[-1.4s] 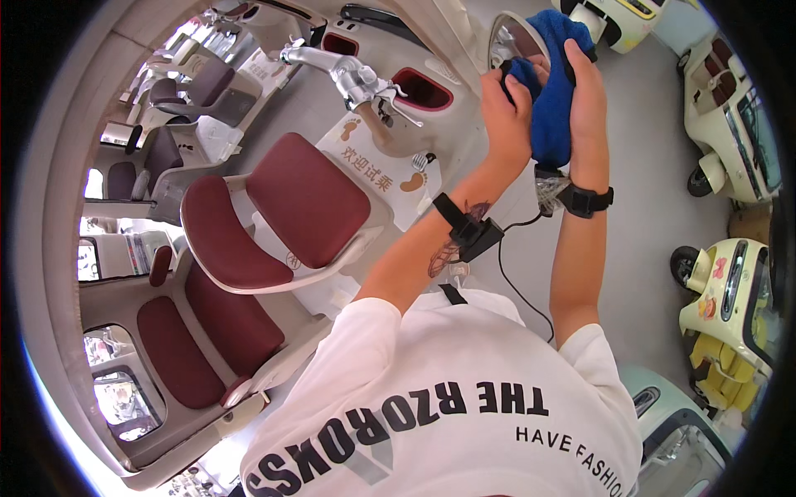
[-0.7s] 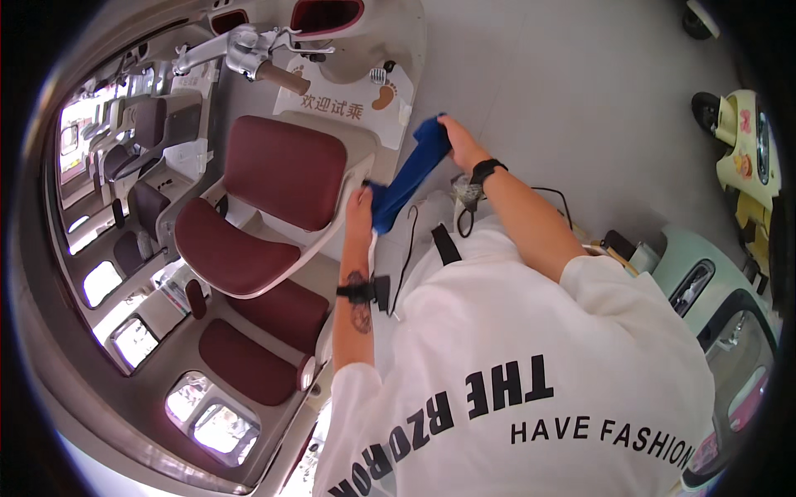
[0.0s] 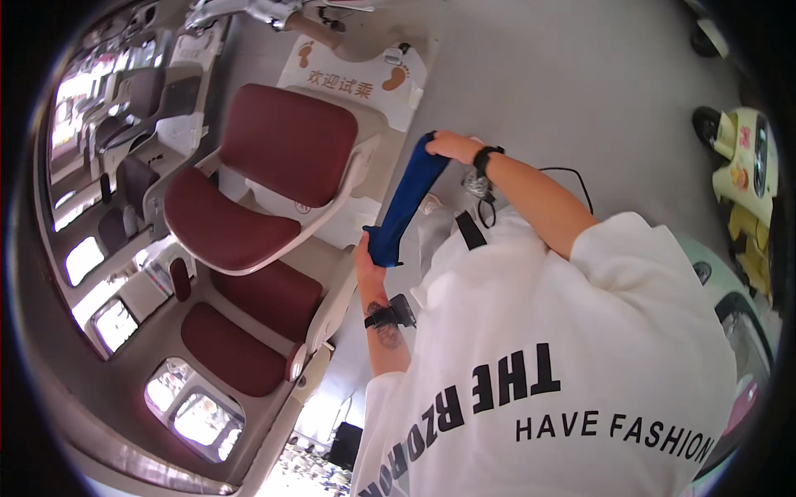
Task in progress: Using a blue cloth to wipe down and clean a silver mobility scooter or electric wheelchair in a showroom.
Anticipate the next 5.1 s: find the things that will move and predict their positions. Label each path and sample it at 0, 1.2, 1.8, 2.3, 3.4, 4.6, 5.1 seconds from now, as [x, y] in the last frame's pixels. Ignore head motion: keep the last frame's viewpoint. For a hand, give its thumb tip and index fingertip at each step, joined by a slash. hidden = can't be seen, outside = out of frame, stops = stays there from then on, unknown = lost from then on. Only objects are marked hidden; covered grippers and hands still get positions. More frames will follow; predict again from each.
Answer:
blue cleaning cloth: [405, 199] [357, 226] [313, 155] [389, 137] [351, 42] [354, 6] [364, 20]
left hand: [365, 232]/[375, 229] [335, 272]/[339, 279] [287, 175]/[293, 175] [362, 183]/[370, 177] [337, 78]/[346, 83] [379, 39]/[390, 52] [363, 40]/[379, 45]
right hand: [427, 151]/[436, 154] [379, 176]/[377, 174] [345, 133]/[350, 131] [423, 100]/[426, 94] [339, 14]/[352, 3] outside outside

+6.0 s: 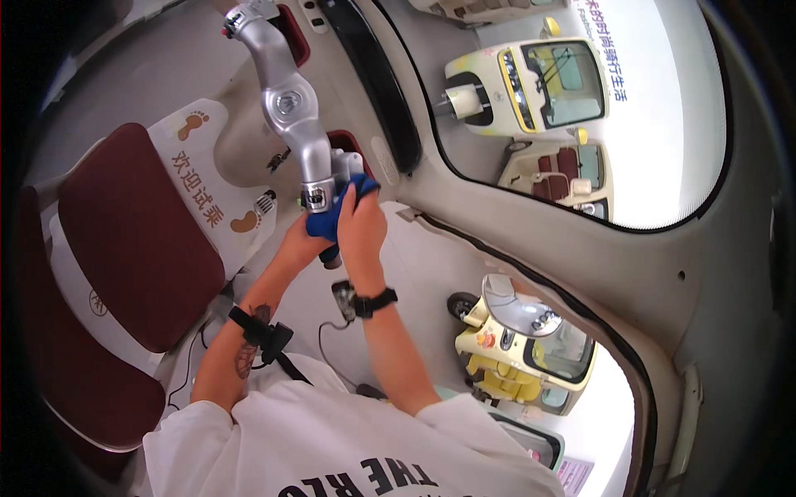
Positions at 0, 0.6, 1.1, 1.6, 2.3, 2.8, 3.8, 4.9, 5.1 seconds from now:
blue cleaning cloth: [337, 209] [346, 224] [347, 226] [340, 233] [331, 254] [334, 240] [335, 238] [334, 240] [327, 239]
left hand: [337, 234]/[330, 208] [340, 240]/[328, 216] [340, 239]/[326, 215] [329, 241]/[319, 220] [313, 262]/[308, 249] [320, 254]/[318, 238] [320, 253]/[305, 243] [315, 264]/[299, 259] [314, 265]/[297, 260]
right hand: [353, 187]/[357, 186] [368, 216]/[369, 210] [366, 221]/[371, 216] [366, 236]/[367, 232] [365, 253]/[362, 250] [360, 224]/[360, 220] [365, 210]/[368, 213] [362, 221]/[364, 217] [356, 217]/[363, 204]

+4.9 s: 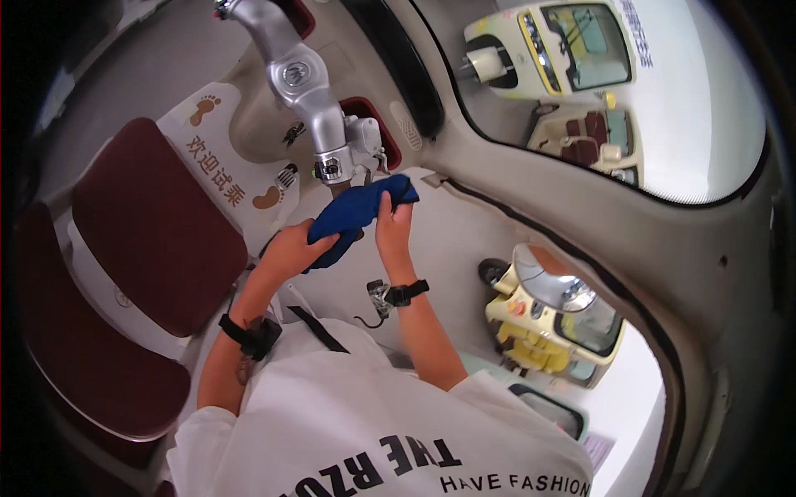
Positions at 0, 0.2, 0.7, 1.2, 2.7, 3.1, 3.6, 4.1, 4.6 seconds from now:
left hand: [333, 239]/[317, 234] [333, 240]/[315, 236] [327, 238]/[315, 231] [326, 237]/[312, 234] [342, 232]/[356, 192] [336, 236]/[357, 197] [337, 238]/[358, 201] [342, 237]/[360, 196] [347, 234]/[368, 199]
right hand: [382, 191]/[384, 187] [375, 187]/[382, 173] [367, 189]/[374, 183] [370, 198]/[374, 198] [370, 198]/[382, 182] [368, 201]/[377, 185] [371, 194]/[379, 183] stops

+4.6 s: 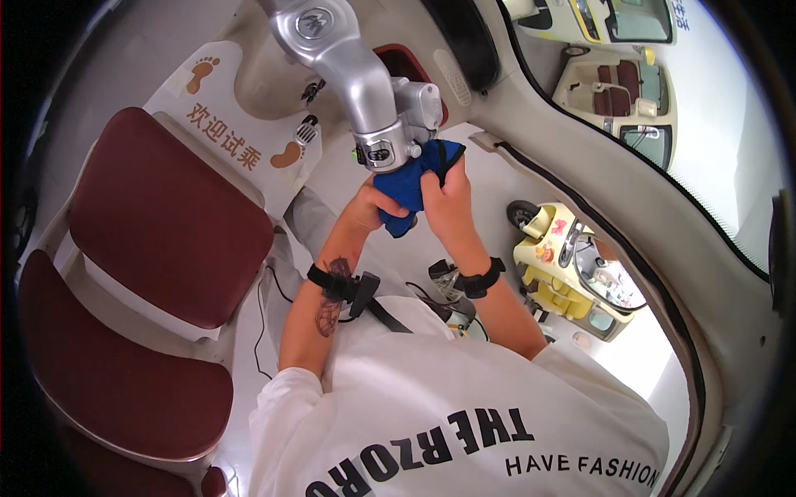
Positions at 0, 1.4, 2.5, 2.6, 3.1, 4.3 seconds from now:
blue cleaning cloth: [409, 181] [395, 192] [391, 181] [392, 181] [389, 181] [379, 193]
left hand: [394, 214]/[414, 167] [393, 212]/[377, 189] [384, 223]/[380, 189] [383, 227]/[377, 192] [383, 225]/[382, 188] [361, 219]/[341, 194]
right hand: [426, 172]/[431, 153] [427, 187]/[436, 171] [367, 194]/[416, 159] [370, 193]/[419, 157] [369, 193]/[414, 160] [377, 194]/[414, 157]

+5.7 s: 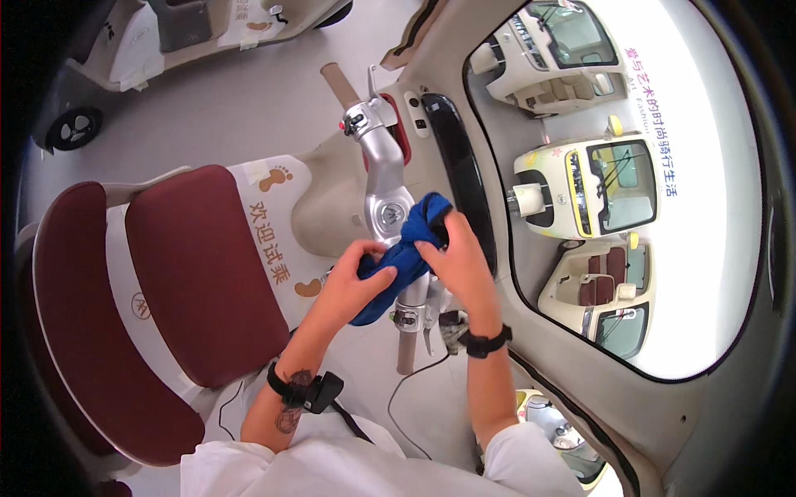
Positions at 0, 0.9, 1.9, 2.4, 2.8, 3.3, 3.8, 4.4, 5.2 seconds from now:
blue cleaning cloth: [402, 261] [368, 141] [355, 136] [357, 131] [354, 133] [354, 134] [346, 129] stops
left hand: [398, 271]/[388, 252] [381, 83]/[392, 70] [371, 97]/[379, 95] [376, 93]/[373, 96] [373, 90]/[366, 94] [374, 91]/[366, 95] [372, 95]/[373, 96] [375, 95]/[377, 98] [378, 92]/[367, 95]
right hand: [428, 240]/[442, 212] [380, 154]/[403, 143] [369, 157]/[393, 137] [375, 146]/[392, 133] [375, 135]/[395, 119] [373, 127]/[386, 107] [371, 131]/[390, 118] stops

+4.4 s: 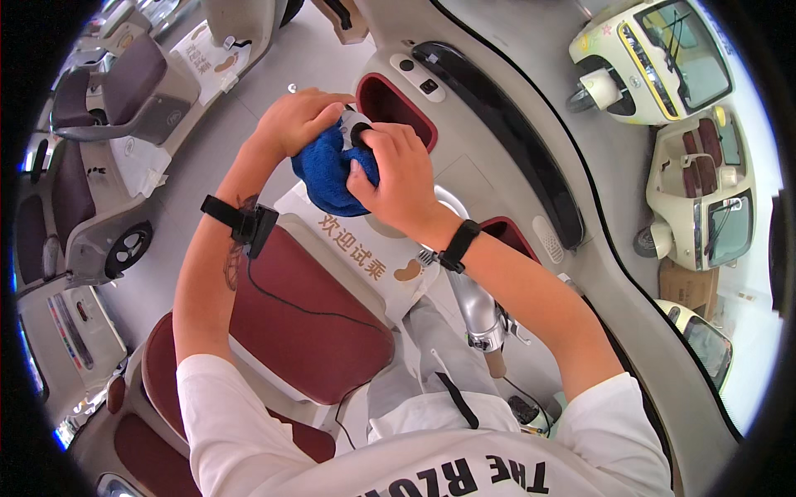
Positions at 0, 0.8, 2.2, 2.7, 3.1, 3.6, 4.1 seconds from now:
blue cleaning cloth: [330, 168] [329, 169] [314, 169] [300, 163] [438, 151] stops
left hand: [336, 107]/[348, 100] [336, 102]/[334, 104] [300, 106]/[309, 107] [247, 118]/[262, 131] [464, 198]/[463, 192] [476, 182]/[471, 182] [483, 178]/[475, 179]
right hand: [353, 166]/[362, 136] [354, 164]/[364, 135] [338, 171]/[348, 148] [333, 213]/[333, 204] [435, 108]/[440, 83] [426, 104]/[425, 83] [426, 106]/[422, 85]

